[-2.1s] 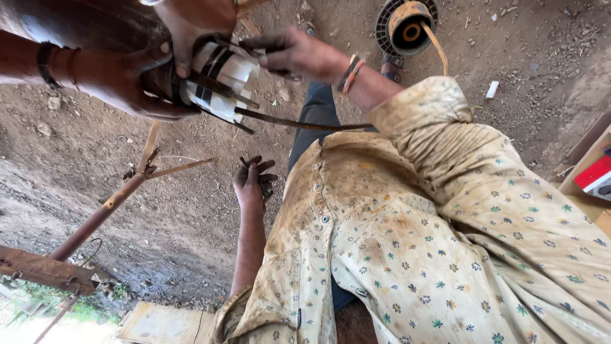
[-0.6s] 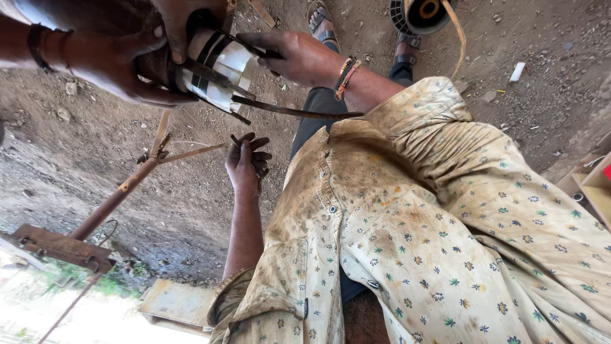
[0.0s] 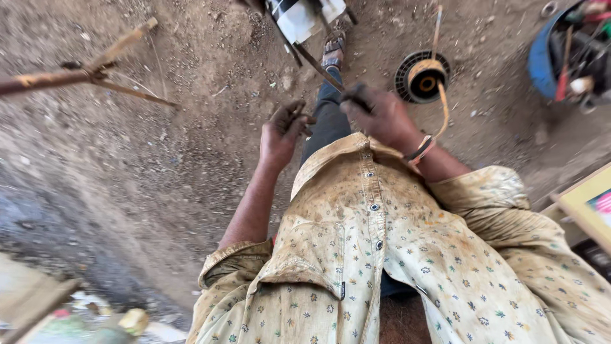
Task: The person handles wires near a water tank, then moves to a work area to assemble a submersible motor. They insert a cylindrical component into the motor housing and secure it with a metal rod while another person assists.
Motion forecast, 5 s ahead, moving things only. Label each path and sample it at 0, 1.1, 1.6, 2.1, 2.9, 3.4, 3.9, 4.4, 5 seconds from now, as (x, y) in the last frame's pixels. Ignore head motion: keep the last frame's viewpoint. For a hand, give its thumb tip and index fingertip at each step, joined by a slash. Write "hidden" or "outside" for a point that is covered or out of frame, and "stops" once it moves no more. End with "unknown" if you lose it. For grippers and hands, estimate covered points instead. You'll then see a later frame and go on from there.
thin dark metal rod: hidden (301, 15) outside outside outside hidden hidden hidden hidden
left hand: (304, 119)/(302, 102) (309, 41)/(310, 30) (318, 0)/outside outside outside (339, 8)/outside (322, 10)/outside (318, 12)/outside (316, 12)/(325, 2)
right hand: (346, 105)/(347, 95) (362, 131)/(361, 124) (383, 59)/(381, 55) (383, 91)/(384, 86) (396, 85)/(394, 80) (420, 74)/(418, 68) (429, 66)/(425, 57) (424, 75)/(420, 66) (430, 73)/(427, 65)

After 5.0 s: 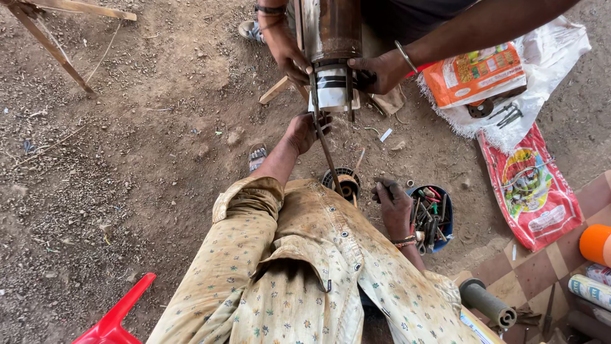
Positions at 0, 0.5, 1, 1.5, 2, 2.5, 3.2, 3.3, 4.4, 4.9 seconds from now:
rusty cylindrical motor end cap: (346, 186) (346, 186) (346, 186) (346, 186) (346, 186) (346, 186) (346, 186) (346, 186) (340, 202) (366, 220)
long flat motor cable: (330, 167) (329, 170) (330, 176) (337, 179) (335, 196) (332, 212) (263, 202) (263, 202) (361, 251) (323, 233)
left hand: (317, 112)/(324, 110) (297, 104)/(316, 104) (306, 96)/(326, 103) (315, 94)/(333, 102) (308, 103)/(326, 109) (296, 117)/(314, 122) (313, 216)/(312, 210) (322, 210)/(319, 197) (331, 197)/(340, 188) (339, 219)/(343, 207)
right hand: (379, 186)/(377, 181) (337, 175)/(338, 170) (333, 183)/(330, 180) (346, 183)/(336, 187) (347, 187)/(341, 188) (352, 202)/(347, 202) (371, 262)/(380, 249) (350, 250)/(362, 232) (361, 224)/(365, 221) (364, 238)/(373, 224)

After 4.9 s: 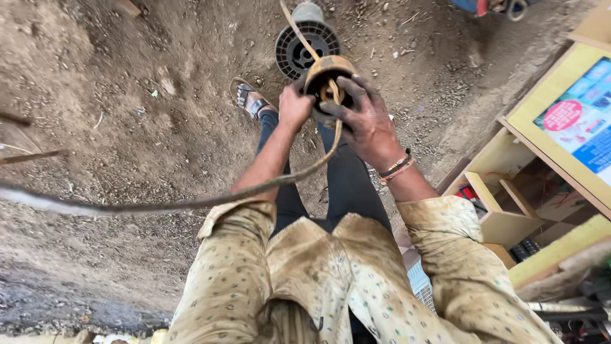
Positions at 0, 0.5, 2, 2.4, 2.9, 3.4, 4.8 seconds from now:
rusty cylindrical motor end cap: (332, 86) (412, 176) (438, 335) (388, 311) (277, 239) (256, 237) (207, 214)
long flat motor cable: (258, 188) (228, 190) outside (243, 186) (178, 175) (91, 231) (134, 163)
left hand: (311, 98)/(309, 72) (380, 160)/(375, 154) (388, 250)/(448, 267) (331, 235)/(396, 244) (202, 196)/(268, 182) (182, 182)/(244, 169) (199, 142)/(241, 149)
right hand: (336, 128)/(328, 104) (446, 181)/(448, 136) outside/(496, 317) (408, 269)/(403, 260) (397, 240)/(386, 243) (367, 222)/(344, 199) (257, 216)/(243, 173)

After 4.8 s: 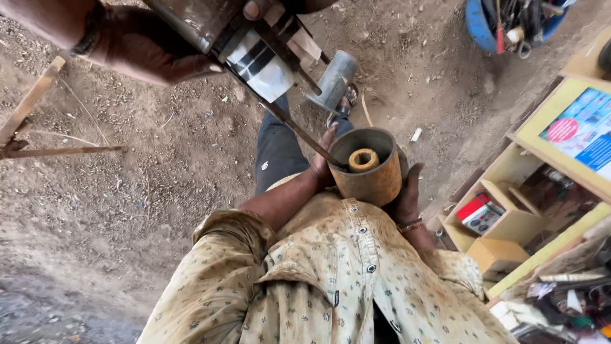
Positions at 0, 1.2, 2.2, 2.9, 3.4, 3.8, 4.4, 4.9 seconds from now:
rusty cylindrical motor end cap: (366, 167) (335, 168) (316, 140) (317, 135) (318, 139) (321, 143) (324, 141) (324, 135)
long flat motor cable: (301, 132) (286, 122) (267, 114) (255, 105) (259, 104) (265, 101) (270, 112) (265, 112)
left hand: (330, 125)/(360, 133) (298, 139)/(325, 135) (273, 108)/(305, 106) (272, 103)/(309, 105) (266, 105)/(306, 104) (275, 107)/(310, 106) (283, 109)/(315, 109) (270, 113)/(305, 111)
right hand: (423, 161)/(390, 140) (364, 198)/(361, 178) (356, 179)/(351, 174) (356, 146)/(340, 108) (358, 147)/(341, 111) (354, 148)/(343, 106) (362, 145)/(342, 111) (364, 130)/(342, 102)

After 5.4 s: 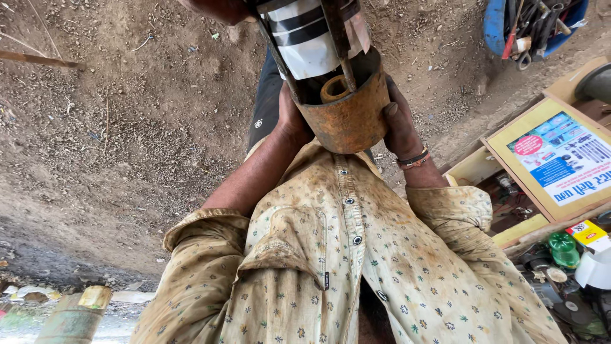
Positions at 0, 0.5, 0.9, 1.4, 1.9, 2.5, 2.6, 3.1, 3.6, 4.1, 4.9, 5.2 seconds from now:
rusty cylindrical motor end cap: (344, 105) (336, 110) (336, 115) (354, 129) (368, 141) (348, 131) (346, 132) (339, 122) (344, 118) stops
long flat motor cable: (283, 67) (277, 61) (278, 69) (298, 80) (311, 90) (290, 84) (286, 81) (347, 177) (349, 174) (280, 61) stops
left hand: (291, 68)/(324, 69) (280, 66)/(318, 68) (281, 67)/(318, 67) (286, 85)/(313, 72) (330, 84)/(352, 88) (302, 80)/(331, 83) (300, 82)/(329, 83) (292, 81)/(323, 81) (297, 76)/(327, 82) (300, 72)/(331, 79) stops
right hand: (394, 109)/(375, 72) (388, 129)/(384, 66) (363, 140)/(357, 119) (383, 161)/(369, 120) (415, 153)/(383, 127) (400, 147)/(359, 123) (383, 165)/(347, 140) (344, 175)/(336, 168) (346, 169)/(334, 150) (380, 153)/(382, 98) (391, 113)/(376, 79) (369, 79)/(364, 46)

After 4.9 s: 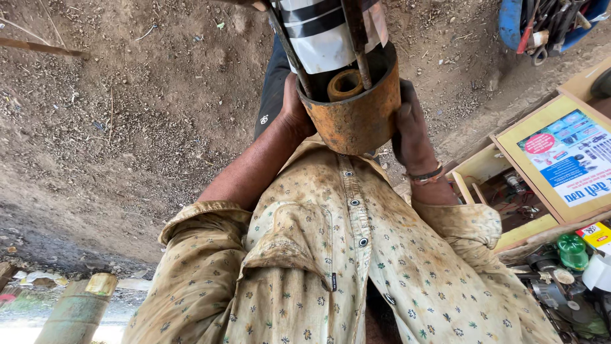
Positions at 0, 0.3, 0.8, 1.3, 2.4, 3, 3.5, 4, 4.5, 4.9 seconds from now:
rusty cylindrical motor end cap: (351, 102) (352, 107) (352, 108) (350, 101) (368, 81) (379, 75) (365, 78) (367, 73) (351, 70) (357, 67)
long flat motor cable: (289, 50) (289, 50) (289, 50) (289, 50) (289, 50) (289, 50) (289, 50) (289, 50) (351, 124) (358, 129)
left hand: (308, 63)/(340, 68) (309, 65)/(344, 71) (308, 65)/(343, 68) (305, 59)/(342, 64) (300, 47)/(337, 28) (310, 39)/(341, 28) (303, 40)/(335, 28) (291, 27)/(344, 13) (284, 23)/(335, 23) (286, 17)/(331, 15)
right hand: (403, 107)/(387, 71) (382, 69)/(377, 35) (396, 38)/(380, 29) (425, 65)/(388, 29) (430, 39)/(398, 24) (436, 29)/(405, 5) (429, 32)/(401, 1) (433, 26)/(404, 6) (404, 91)/(358, 82) (385, 112)/(342, 121)

